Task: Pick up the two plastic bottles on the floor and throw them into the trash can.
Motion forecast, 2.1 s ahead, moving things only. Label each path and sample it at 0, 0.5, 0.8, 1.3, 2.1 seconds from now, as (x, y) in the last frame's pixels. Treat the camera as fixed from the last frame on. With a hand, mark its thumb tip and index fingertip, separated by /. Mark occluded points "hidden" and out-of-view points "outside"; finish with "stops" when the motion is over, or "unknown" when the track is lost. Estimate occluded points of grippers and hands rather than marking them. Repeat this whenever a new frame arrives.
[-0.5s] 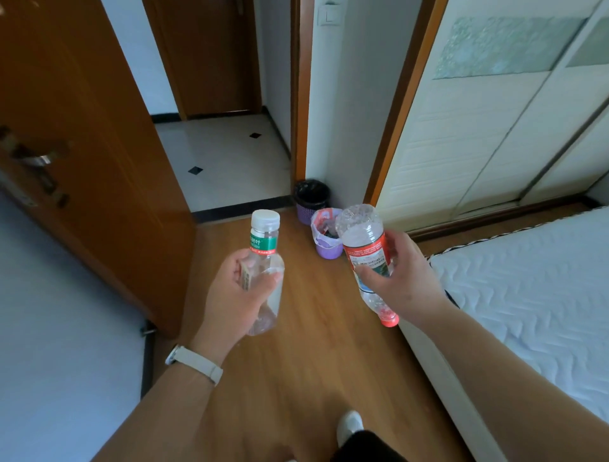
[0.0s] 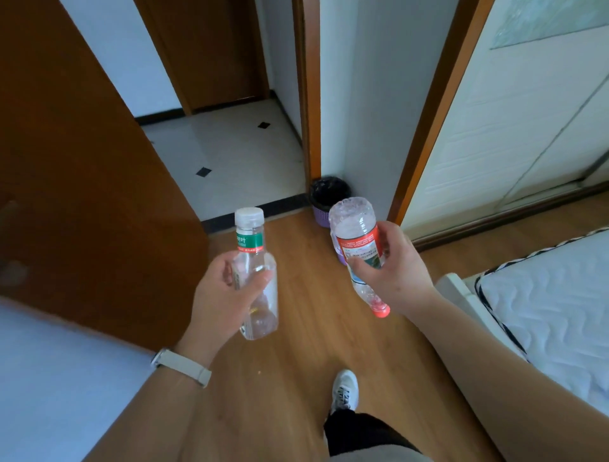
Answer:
clear bottle with white cap and green label: (255, 276) (305, 165) (304, 144) (313, 123) (347, 201)
clear bottle with red cap and red label: (361, 254) (379, 154) (368, 141) (353, 127) (371, 206)
left hand: (269, 272)/(249, 254) (316, 164)/(303, 151) (313, 144)/(303, 136) (318, 123)/(314, 118) (350, 204)/(345, 200)
right hand: (345, 259)/(367, 221) (367, 155)/(386, 136) (357, 144)/(374, 129) (346, 128)/(363, 121) (365, 206)/(377, 206)

